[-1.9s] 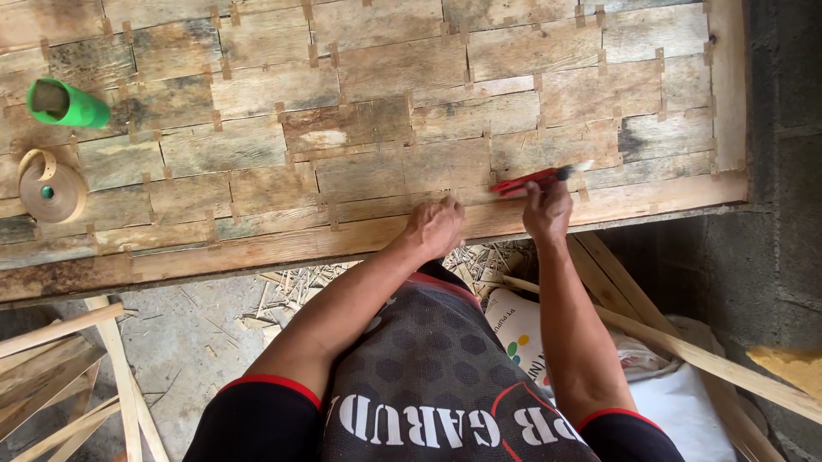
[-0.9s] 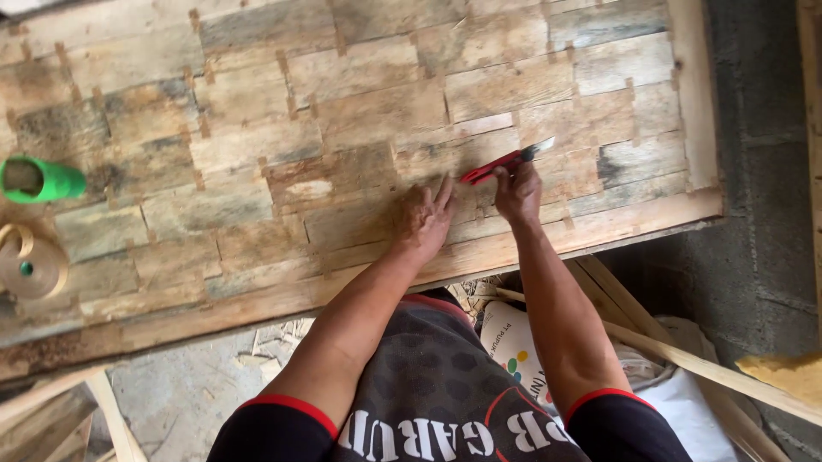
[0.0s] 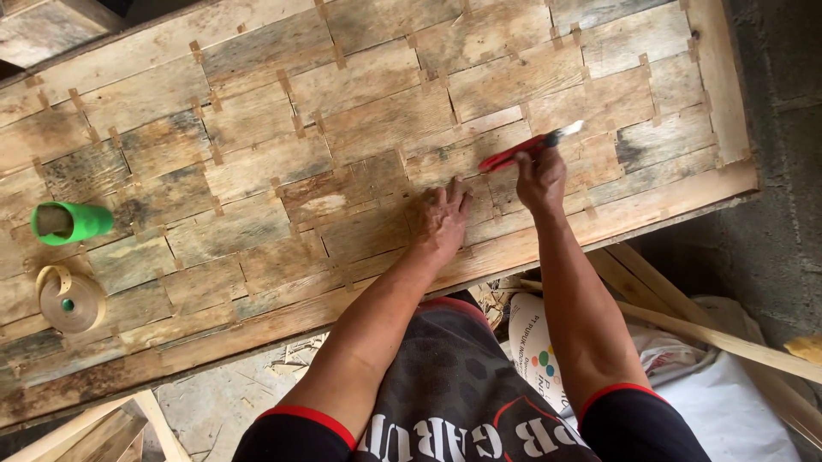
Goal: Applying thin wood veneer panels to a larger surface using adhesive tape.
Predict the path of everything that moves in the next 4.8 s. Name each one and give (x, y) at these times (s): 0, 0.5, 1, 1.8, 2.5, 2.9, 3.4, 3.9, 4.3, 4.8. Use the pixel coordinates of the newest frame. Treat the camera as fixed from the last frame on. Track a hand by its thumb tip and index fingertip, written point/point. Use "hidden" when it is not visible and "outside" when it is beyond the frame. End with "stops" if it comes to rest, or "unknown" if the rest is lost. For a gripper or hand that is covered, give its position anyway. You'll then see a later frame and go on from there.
red utility knife: (529, 146) (524, 148) (526, 156) (525, 129) (518, 146) (568, 143) (629, 178) (626, 195) (607, 180) (612, 172)
left hand: (451, 216)/(468, 187) (451, 216)/(468, 187) (449, 222)/(465, 188) (454, 214)/(469, 188) (449, 228)/(473, 192) (455, 225)/(474, 188) (515, 242)/(528, 214) (526, 251)/(536, 229) (532, 245)/(540, 214) (514, 260)/(537, 231)
right hand: (520, 152)/(527, 153) (516, 153)/(523, 153) (519, 161)/(526, 159) (517, 140)/(521, 137) (514, 152)/(521, 146) (562, 145)/(568, 142) (612, 189)/(618, 186) (613, 199)/(622, 200) (607, 185)/(606, 187) (604, 177)/(608, 177)

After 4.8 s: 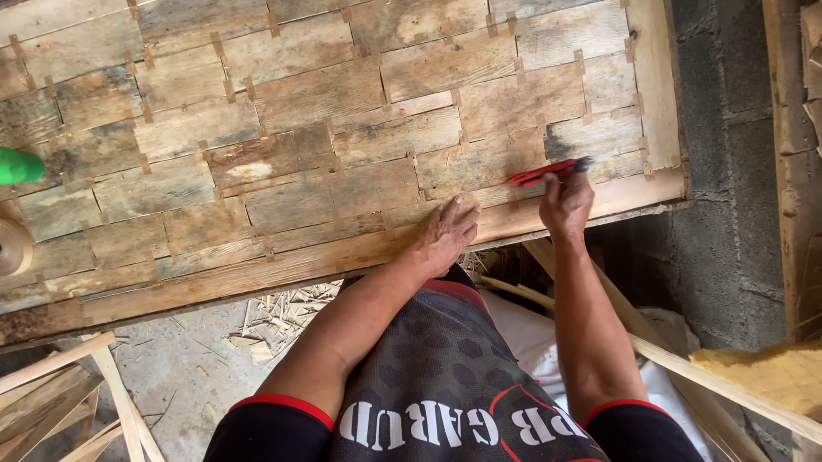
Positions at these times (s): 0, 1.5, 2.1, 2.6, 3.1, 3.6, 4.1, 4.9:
red utility knife: (555, 169) (608, 171) (586, 160) (594, 147) (585, 148) (590, 152) (578, 172) (681, 186)
left hand: (450, 250)/(477, 224) (437, 261)/(474, 221) (447, 260)/(474, 219) (445, 265)/(472, 218) (443, 264)/(471, 220) stops
right hand: (547, 175)/(551, 175) (586, 175)/(589, 175) (580, 163)/(587, 162) (581, 153)/(586, 155) (576, 152)/(582, 155) (575, 161)/(579, 161) (573, 175)/(580, 176) (673, 184)/(682, 193)

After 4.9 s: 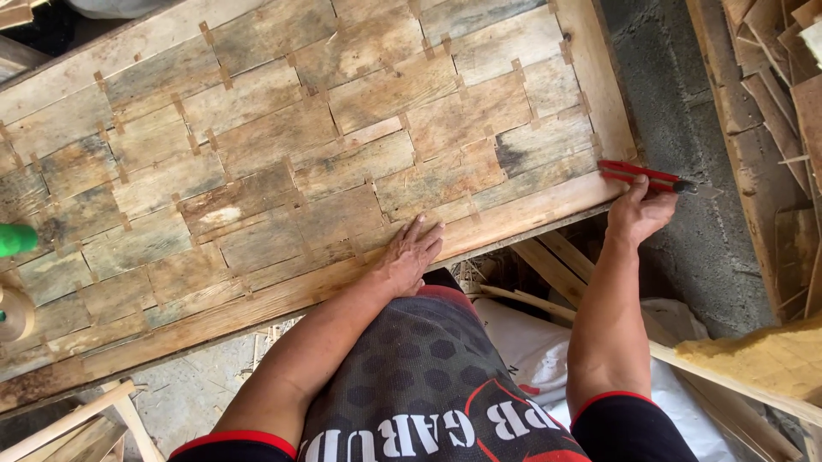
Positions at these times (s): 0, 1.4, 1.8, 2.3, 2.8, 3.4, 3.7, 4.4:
red utility knife: (652, 176) (653, 171) (657, 168) (657, 179) (677, 160) (659, 152) (654, 148) (649, 141)
right hand: (644, 175)/(656, 183) (644, 170)/(655, 176) (647, 165)/(660, 171) (645, 177)/(657, 180) (669, 158)/(674, 164) (648, 152)/(660, 156) (643, 147)/(651, 154) (635, 140)/(647, 150)

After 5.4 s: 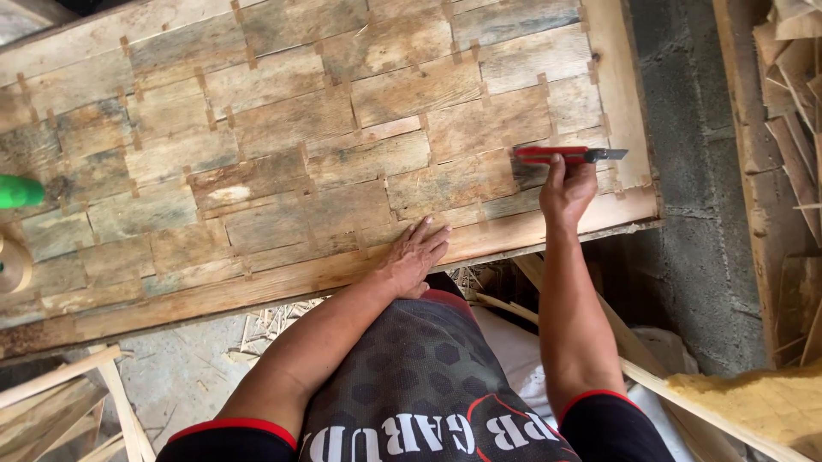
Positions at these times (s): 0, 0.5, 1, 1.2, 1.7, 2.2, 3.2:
red utility knife: (569, 153) (565, 136) (529, 135) (478, 143) (488, 134) (471, 139) (481, 114)
left hand: (422, 288)/(445, 241) (420, 287)/(445, 240) (425, 287)/(447, 239) (427, 289)/(447, 238) (431, 288)/(447, 238) (437, 292)/(451, 237) (440, 291)/(449, 240)
right hand: (554, 157)/(558, 153) (557, 135)/(563, 136) (523, 139)/(525, 139) (470, 148)/(475, 149) (481, 136)/(485, 140) (457, 147)/(464, 149) (466, 122)/(474, 122)

